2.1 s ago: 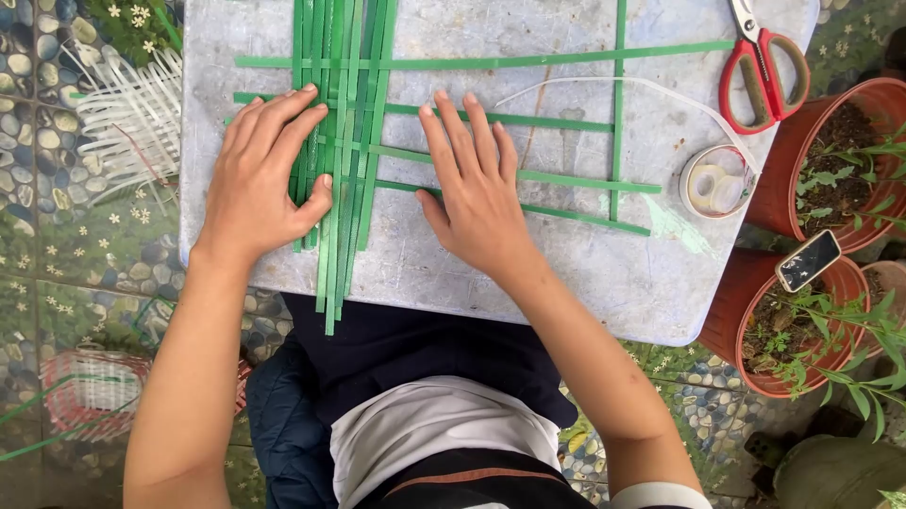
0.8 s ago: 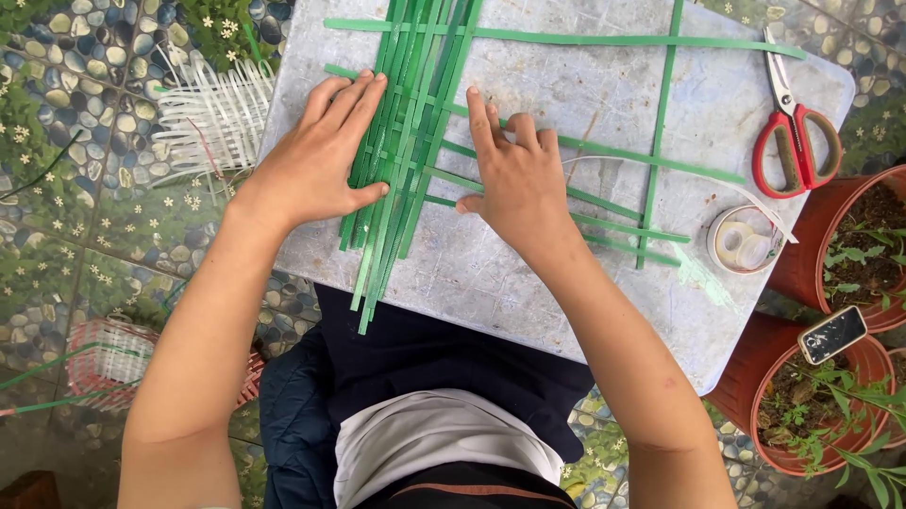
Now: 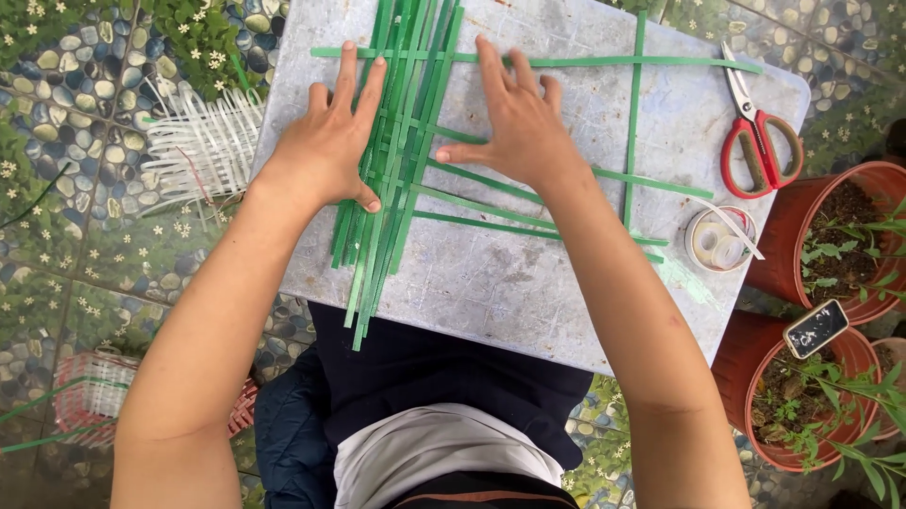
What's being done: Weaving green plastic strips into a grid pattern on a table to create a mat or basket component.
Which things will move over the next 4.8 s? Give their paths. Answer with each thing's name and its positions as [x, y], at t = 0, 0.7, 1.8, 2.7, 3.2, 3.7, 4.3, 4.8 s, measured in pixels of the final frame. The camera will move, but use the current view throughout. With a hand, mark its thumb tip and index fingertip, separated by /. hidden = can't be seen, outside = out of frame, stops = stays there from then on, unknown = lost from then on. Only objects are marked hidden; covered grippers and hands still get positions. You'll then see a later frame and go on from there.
green plastic strip: [634, 120] [634, 120] [634, 120] [621, 164] [673, 310] [500, 357] [498, 343] [503, 339]
woven green strip mat: [401, 134] [404, 132] [394, 151] stops
left hand: [375, 212]/[379, 61] [374, 210]/[400, 51] [376, 211]/[381, 78] [380, 208]/[382, 82] [374, 208]/[382, 80] [367, 214]/[373, 101] [433, 239]/[436, 176] [438, 226]/[440, 185]
right hand: [432, 158]/[485, 38] [448, 205]/[479, 77] [556, 203]/[559, 211] [660, 248]/[670, 246] [718, 358]/[718, 354] [511, 397]/[509, 400] [508, 375]/[503, 355] [511, 369]/[506, 353]

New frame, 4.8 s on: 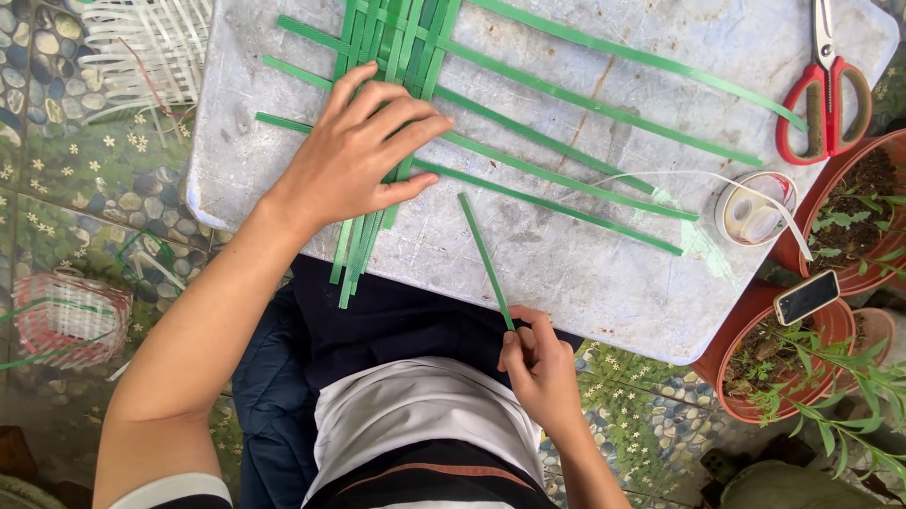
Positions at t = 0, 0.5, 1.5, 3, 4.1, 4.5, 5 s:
green plastic strip: [505, 308] [509, 307] [500, 300] [517, 238] [555, 218] [568, 195] [496, 133]
left hand: [441, 174]/[448, 124] [436, 169]/[459, 136] [429, 151]/[450, 156] [440, 183]/[496, 78] [438, 178]/[498, 84] stops
right hand: [509, 337]/[504, 320] [515, 338]/[510, 323] [498, 320]/[491, 300] [510, 260]/[515, 247] [547, 223]/[534, 215] [545, 255]/[566, 216] [488, 237]/[487, 192]

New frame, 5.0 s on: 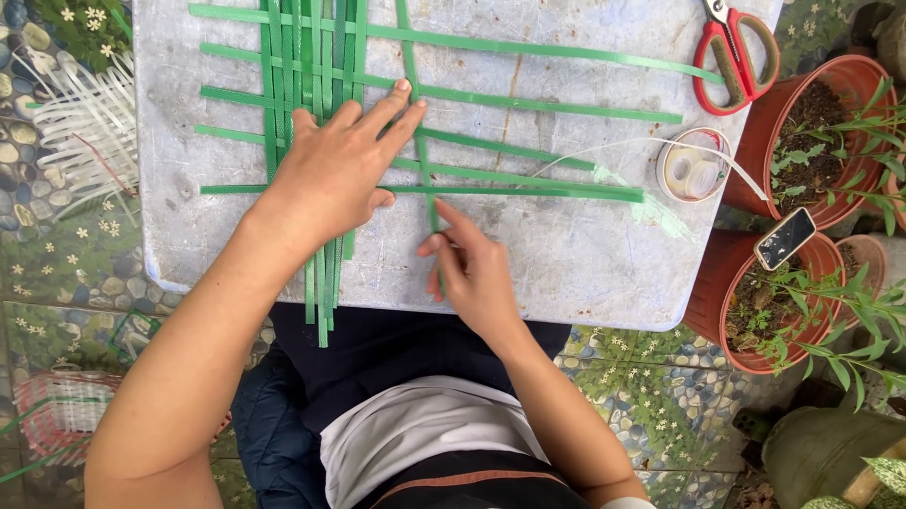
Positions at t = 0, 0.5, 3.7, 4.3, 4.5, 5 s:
green plastic strip: [423, 148] [394, 112] [375, 94] stops
translucent white plastic strip: [665, 140] [665, 140] [665, 140] [669, 146] [875, 157] [728, 191]
left hand: [383, 201]/[418, 103] [384, 219]/[336, 55] [376, 228]/[391, 196] [363, 225]/[397, 175] [363, 223]/[396, 174] [400, 214]/[372, 159]
right hand: [443, 247]/[432, 205] [413, 266]/[410, 224] [805, 382]/[775, 376] [695, 148]/[692, 150] [849, 184]/[840, 188] [717, 240]/[713, 215]

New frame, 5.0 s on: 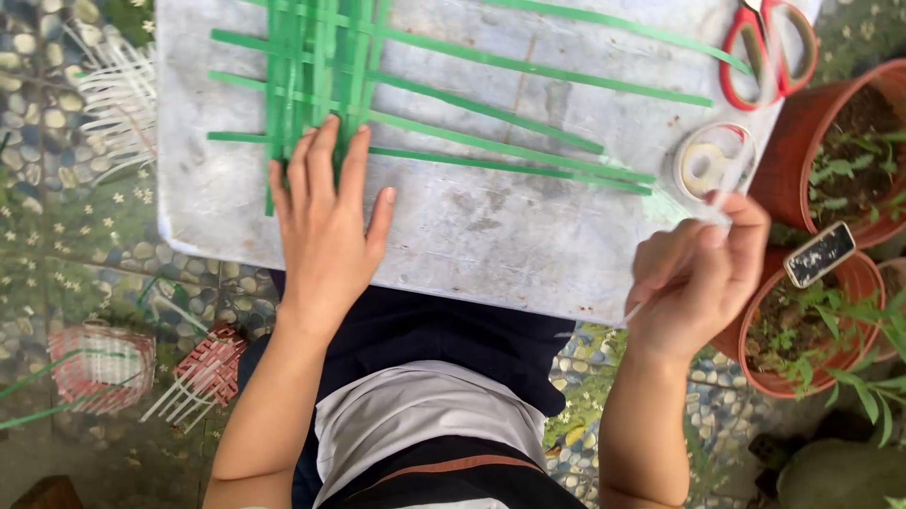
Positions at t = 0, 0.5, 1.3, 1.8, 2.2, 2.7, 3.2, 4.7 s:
translucent white plastic strip: [729, 184] [433, 147] [386, 126] [398, 155] [390, 158] [385, 173] [411, 189] hidden
left hand: [388, 188]/[362, 130] [351, 116]/[303, 68] [367, 105]/[299, 50] [284, 155]/[271, 120] [351, 191]/[307, 142] [346, 189]/[306, 143] [332, 227]/[287, 158] [247, 196]/[245, 173]
right hand: [706, 232]/[703, 206] [440, 147]/[443, 148] [377, 111]/[377, 55] [403, 135]/[374, 109] [390, 134]/[369, 97] [393, 149]/[367, 136] [439, 164]/[419, 165] [235, 202]/[257, 137]

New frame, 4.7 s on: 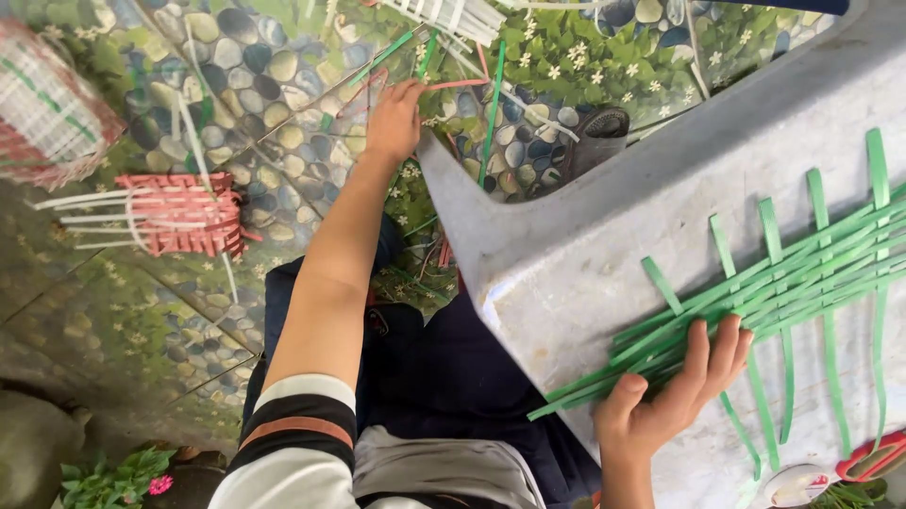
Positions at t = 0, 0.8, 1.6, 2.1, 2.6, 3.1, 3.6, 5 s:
long green plastic strip: [494, 110] [494, 110] [494, 110] [494, 110] [494, 110] [494, 110] [489, 114] [430, 23]
green plastic strip: [426, 54] [426, 54] [378, 70] [278, 79] [430, 98] [450, 103] [469, 107] [443, 19]
left hand: [407, 114]/[424, 86] [416, 86]/[400, 63] [369, 96]/[362, 100] [258, 155]/[259, 168] [412, 112]/[404, 114] [407, 91]/[414, 102] [493, 108]/[497, 107] [431, 53]/[426, 53]
right hand: [641, 377]/[702, 324] [653, 360]/[696, 322] [650, 367]/[694, 329] [650, 351]/[699, 321] [644, 347]/[696, 319] [647, 360]/[696, 329] [639, 367]/[690, 338] [646, 355]/[693, 323]

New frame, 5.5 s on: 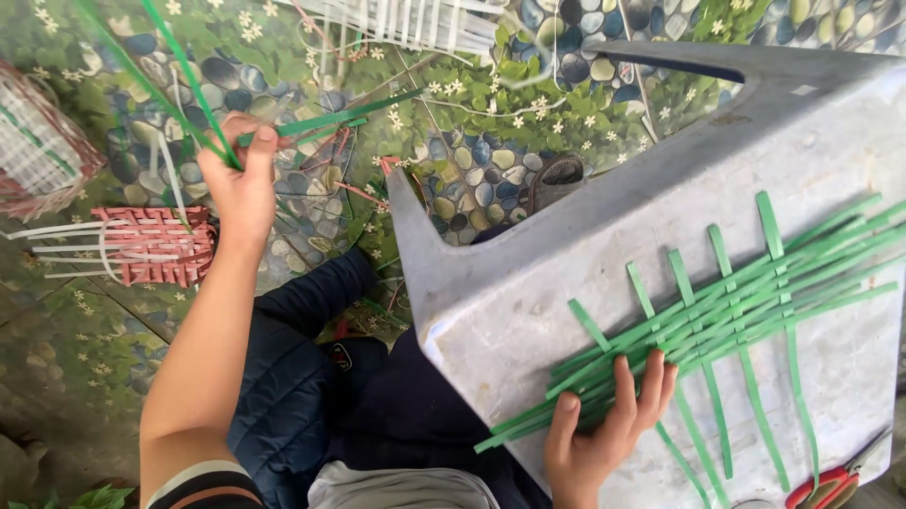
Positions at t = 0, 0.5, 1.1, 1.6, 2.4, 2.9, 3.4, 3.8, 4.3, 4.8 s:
long green plastic strip: [205, 106] outside [162, 268] [270, 205] [347, 219] [357, 215] [262, 225] [157, 279] [82, 406] [123, 449]
green plastic strip: [163, 99] [10, 295] hidden hidden hidden hidden [264, 219] [119, 353] [196, 458] [245, 387]
dark green plastic strip: [333, 119] [393, 300] outside [571, 480] hidden hidden hidden hidden hidden hidden
left hand: [271, 126]/[277, 139] [234, 313]/[269, 293] [194, 228]/[254, 149] [287, 195]/[295, 230] [338, 247]/[336, 254] [344, 244]/[336, 235] [263, 237]/[255, 218] [183, 271]/[177, 273] [215, 294]/[169, 339] [198, 375]/[251, 379]
right hand: [572, 399]/[620, 364] outside/[626, 501] outside [600, 468]/[567, 426] [491, 382]/[537, 276] [463, 378]/[523, 271] [453, 372]/[504, 276] [432, 376]/[477, 285] [214, 458]/[243, 347] [264, 383]/[268, 363]

